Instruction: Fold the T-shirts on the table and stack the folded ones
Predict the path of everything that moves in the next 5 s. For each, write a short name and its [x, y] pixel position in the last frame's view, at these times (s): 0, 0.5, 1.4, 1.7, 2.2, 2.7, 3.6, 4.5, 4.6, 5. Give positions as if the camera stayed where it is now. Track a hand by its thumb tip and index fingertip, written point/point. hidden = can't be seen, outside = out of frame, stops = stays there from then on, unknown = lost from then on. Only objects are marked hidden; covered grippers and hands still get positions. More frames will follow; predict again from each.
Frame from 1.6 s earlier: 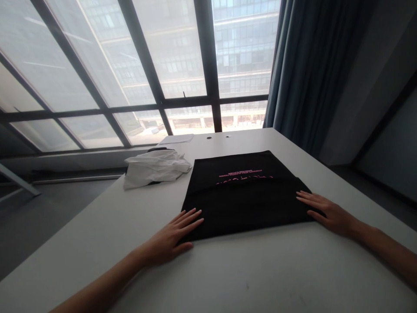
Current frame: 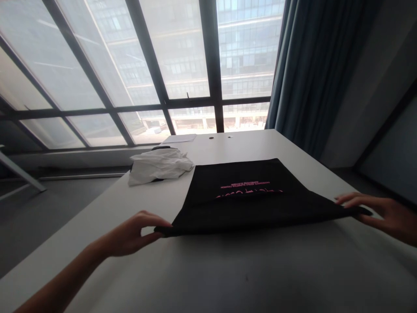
black T-shirt with pink print: [249, 199] [249, 186] [242, 185] stops
left hand: [160, 233]/[171, 229] [173, 174]/[176, 175] [202, 172]/[196, 175] [208, 168]/[205, 164] [241, 179]/[239, 171] [240, 178]/[238, 171] [225, 185]/[224, 175] [227, 192]/[228, 181] stops
right hand: [351, 214]/[344, 209] [320, 160]/[315, 159] [281, 164]/[284, 164] [273, 161]/[276, 156] [246, 175]/[248, 168] [274, 170]/[276, 165] [246, 181]/[244, 171] [280, 169]/[283, 164] [281, 169]/[283, 164] [262, 175]/[262, 167]

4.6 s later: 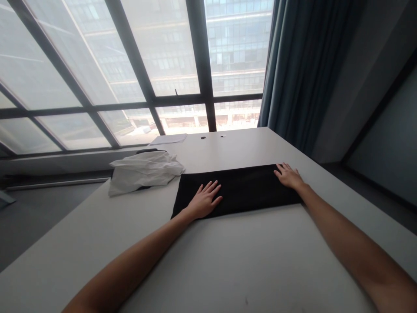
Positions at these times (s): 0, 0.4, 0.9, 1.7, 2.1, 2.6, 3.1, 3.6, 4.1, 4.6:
right hand: [276, 170]/[278, 164] [258, 177]/[257, 169] [256, 180]/[256, 172] [256, 180]/[256, 172] [271, 173]/[273, 167] [235, 194]/[233, 183] [236, 196]/[234, 186] [237, 197]/[234, 186] [237, 197]/[234, 186] [238, 193]/[235, 184]

